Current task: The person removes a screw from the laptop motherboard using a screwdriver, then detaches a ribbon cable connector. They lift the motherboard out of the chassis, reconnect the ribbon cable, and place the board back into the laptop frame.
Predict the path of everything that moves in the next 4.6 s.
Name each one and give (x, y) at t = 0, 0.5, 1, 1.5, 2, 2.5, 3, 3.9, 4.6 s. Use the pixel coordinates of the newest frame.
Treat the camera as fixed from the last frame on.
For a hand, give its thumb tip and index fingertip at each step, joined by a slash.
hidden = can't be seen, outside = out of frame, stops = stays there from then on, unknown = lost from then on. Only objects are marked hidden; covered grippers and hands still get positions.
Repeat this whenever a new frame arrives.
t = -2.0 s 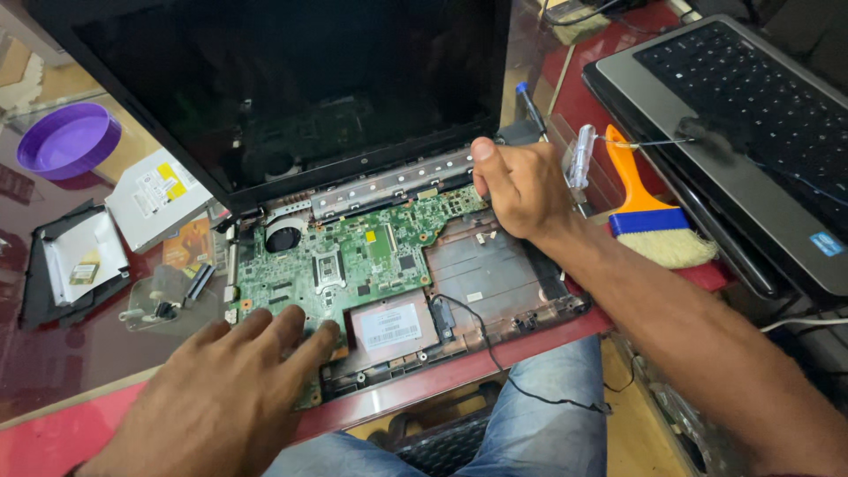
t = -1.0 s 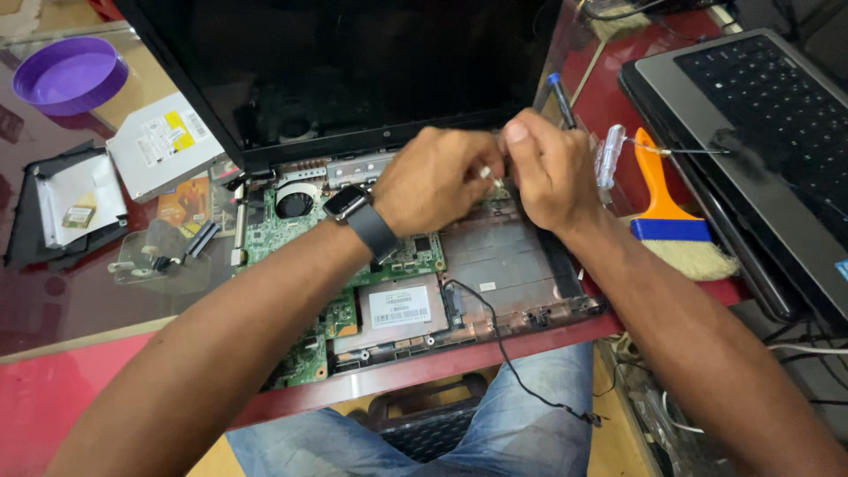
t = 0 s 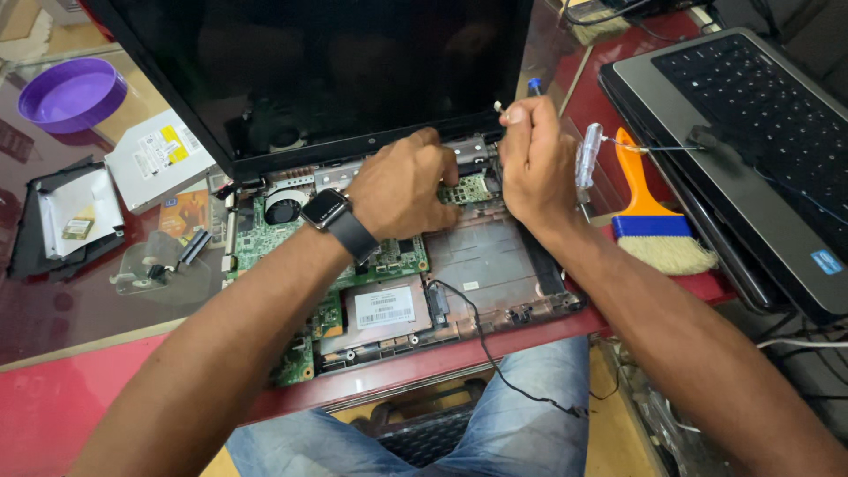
green laptop motherboard: (334, 274) (342, 272) (339, 260) (332, 263) (316, 253) (310, 228) (310, 230) (328, 247) (335, 252)
short cable with white connector: (501, 110) (499, 115) (513, 91) (497, 114) (484, 125) (494, 112) (486, 115) (492, 119) (492, 120)
left hand: (459, 216)/(448, 187) (462, 198)/(464, 152) (486, 183)/(501, 135) (502, 183)/(515, 144) (474, 117)/(483, 87) (478, 128)/(494, 99) (481, 127)/(500, 101) (471, 127)/(489, 99) (476, 122)/(485, 84)
right hand: (518, 112)/(505, 124) (527, 102)/(502, 128) (528, 97)/(510, 110) (524, 100)/(500, 115) (503, 119)/(485, 132) (505, 129)/(489, 131) (491, 121)/(479, 124) (494, 124)/(488, 127) (499, 121)/(488, 131)

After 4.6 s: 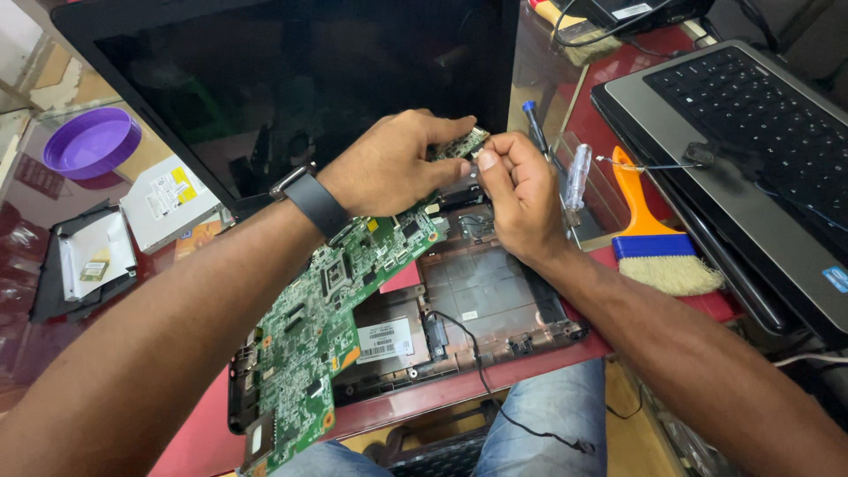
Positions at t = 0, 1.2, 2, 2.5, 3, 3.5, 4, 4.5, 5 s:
right hand: (486, 153)/(477, 163) (483, 150)/(480, 144) (483, 152)/(467, 171) (490, 148)/(475, 165) (488, 148)/(472, 163) (484, 148)/(465, 163) (484, 148)/(474, 157) (484, 144)/(476, 148) (483, 146)/(474, 149)

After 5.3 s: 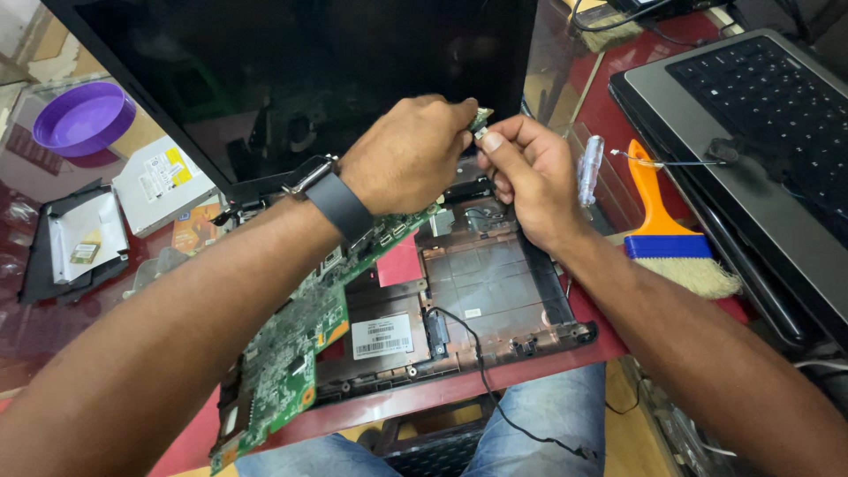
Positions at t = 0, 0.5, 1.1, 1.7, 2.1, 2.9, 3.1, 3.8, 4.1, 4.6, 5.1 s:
green laptop motherboard: (326, 278) (332, 279) (331, 284) (340, 292) (336, 291) (330, 279) (331, 281) (326, 282) (326, 280) (311, 279) (293, 260)
short cable with white connector: (481, 134) (483, 131) (484, 133) (486, 135) (486, 135) (483, 136) (478, 145) (483, 136) (490, 150) (486, 138) (490, 133)
left hand: (463, 127)/(474, 118) (462, 128)/(472, 119) (467, 131)/(472, 126) (472, 142)/(479, 130) (471, 141)/(481, 123) (459, 126)/(465, 120) (465, 131)/(467, 126) (453, 122)/(453, 124) (457, 126)/(455, 129) (467, 130)/(479, 125) (467, 134)/(486, 152)
right hand: (491, 135)/(484, 138) (492, 132)/(479, 137) (492, 136)/(485, 136) (496, 136)/(488, 137) (496, 137)/(490, 137) (500, 134)/(484, 138) (483, 141)/(485, 128) (477, 144)/(472, 142) (501, 149)/(483, 144) (487, 143)/(489, 142) (488, 136)/(491, 142)

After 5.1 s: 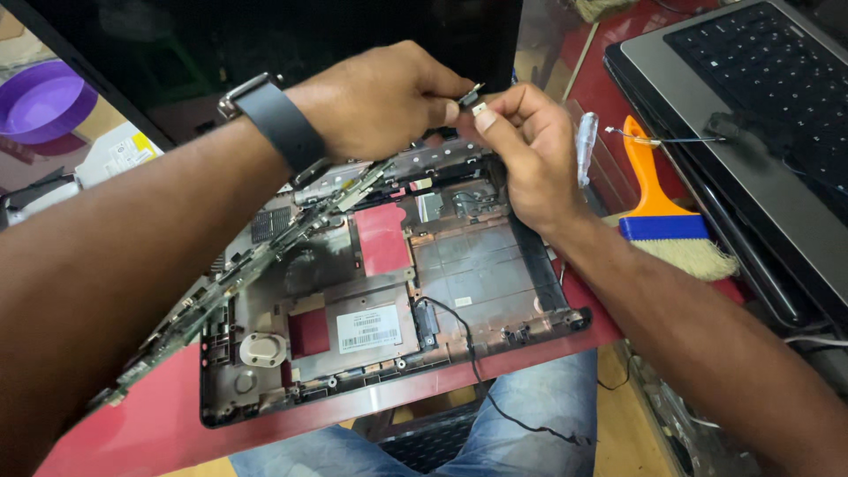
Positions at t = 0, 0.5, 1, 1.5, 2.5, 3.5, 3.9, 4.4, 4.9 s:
green laptop motherboard: (272, 252) (271, 252) (292, 262) (308, 271) (346, 287) (345, 292) (298, 286) (314, 285) (314, 292)
short cable with white connector: (480, 110) (473, 108) (475, 117) (478, 118) (487, 133) (491, 143) hidden hidden hidden
left hand: (455, 111)/(476, 131) (462, 112)/(471, 136) (468, 126)/(476, 127) (468, 126)/(478, 83) (473, 140)/(479, 115) (413, 292)/(414, 159) (371, 310)/(418, 196) (385, 305)/(395, 223) (380, 316)/(380, 228)
right hand: (478, 113)/(481, 119) (474, 113)/(472, 114) (475, 120)/(482, 125) (478, 119)/(478, 128) (489, 125)/(485, 128) (509, 133)/(495, 114) (501, 145)/(496, 102) (409, 208)/(428, 200) (431, 256)/(397, 211)

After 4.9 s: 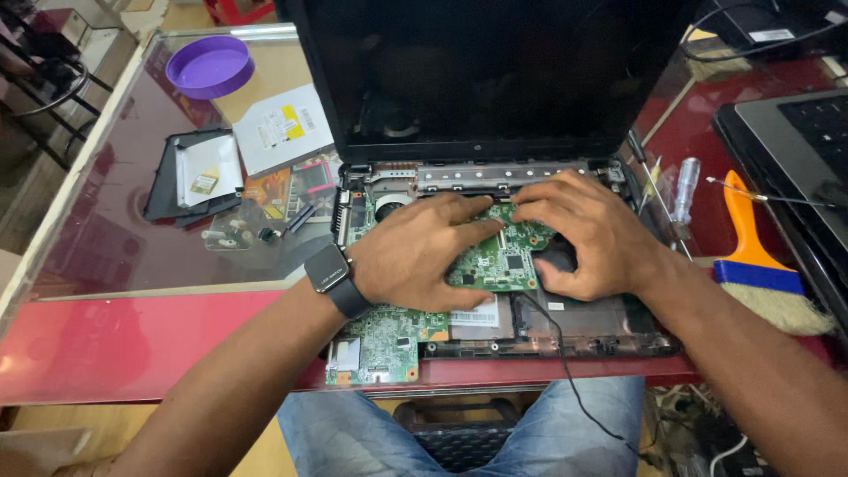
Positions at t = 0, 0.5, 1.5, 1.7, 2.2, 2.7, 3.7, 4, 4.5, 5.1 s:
green laptop motherboard: (427, 269) (426, 271) (421, 259) (426, 255) (429, 256) (448, 221) (427, 255) (424, 259) (420, 258) (418, 263)
left hand: (491, 300)/(499, 225) (477, 308)/(490, 240) (329, 155)/(356, 150) (341, 153)/(357, 150) (335, 164)/(354, 158) (339, 163)/(341, 172) (324, 196)/(350, 160) (302, 178)/(344, 160) (320, 188)/(350, 169) (315, 172)/(361, 183)
right hand: (533, 260)/(512, 214) (524, 260)/(509, 219) (524, 253)/(496, 210) (526, 244)/(500, 203) (528, 242)/(502, 205) (544, 226)/(520, 196) (527, 243)/(501, 203) (524, 250)/(499, 209) stops

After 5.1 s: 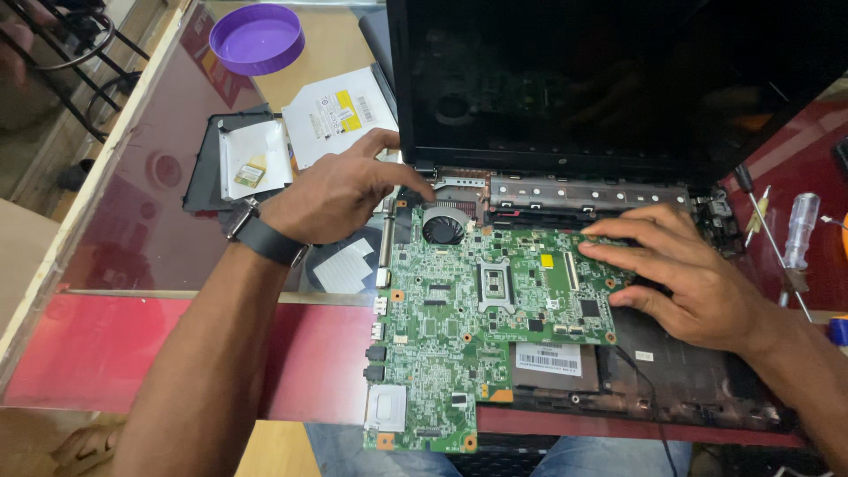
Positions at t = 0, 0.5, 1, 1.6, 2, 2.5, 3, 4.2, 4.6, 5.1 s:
green laptop motherboard: (486, 295) (485, 295) (481, 278) (487, 275) (490, 270) (493, 265) (495, 263) (487, 253) (490, 268) (488, 268)
left hand: (377, 180)/(429, 198) (374, 181)/(393, 178) (379, 198)/(386, 177) (373, 185)/(403, 178) (394, 190)/(406, 181) (402, 189)/(408, 179) stops
right hand: (613, 300)/(589, 248) (608, 297)/(587, 246) (603, 286)/(585, 237) (615, 288)/(595, 240) (620, 280)/(597, 237) (620, 268)/(600, 232) (619, 269)/(628, 227) (626, 244)/(633, 221) (620, 261)/(631, 220) (625, 264)/(624, 226)

